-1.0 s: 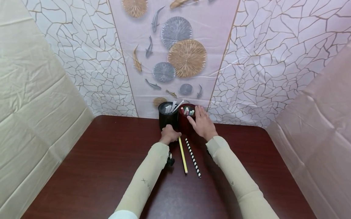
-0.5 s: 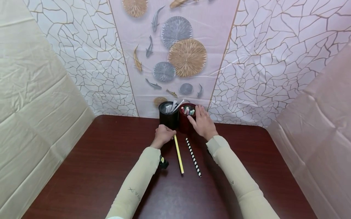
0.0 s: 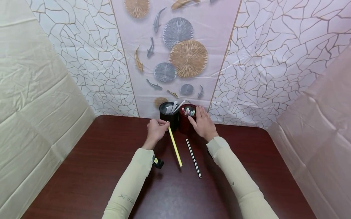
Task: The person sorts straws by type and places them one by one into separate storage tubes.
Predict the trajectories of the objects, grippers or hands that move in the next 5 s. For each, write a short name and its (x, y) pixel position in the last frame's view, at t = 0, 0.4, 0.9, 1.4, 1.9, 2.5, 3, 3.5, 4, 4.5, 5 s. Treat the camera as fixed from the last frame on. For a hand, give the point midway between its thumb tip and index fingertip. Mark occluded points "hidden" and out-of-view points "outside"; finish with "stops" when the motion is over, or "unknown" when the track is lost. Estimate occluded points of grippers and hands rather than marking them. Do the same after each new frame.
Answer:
yellow straw: (175, 146) (171, 134) (173, 108) (182, 88) (187, 101) hidden hidden hidden hidden hidden hidden
left hand: (172, 123) (167, 110) (169, 85) (178, 74) (190, 86) (191, 95) (189, 117) (187, 134) (190, 142) (191, 140) (190, 139)

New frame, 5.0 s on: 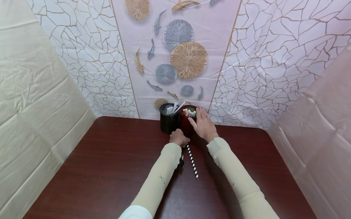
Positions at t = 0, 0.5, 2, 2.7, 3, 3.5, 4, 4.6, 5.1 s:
black and white striped straw: (192, 160) (192, 158) (170, 138) (166, 109) (174, 99) (189, 98) (191, 104) hidden hidden
left hand: (190, 140) (187, 139) (158, 122) (154, 94) (165, 84) (189, 81) (196, 88) (193, 93) (183, 96)

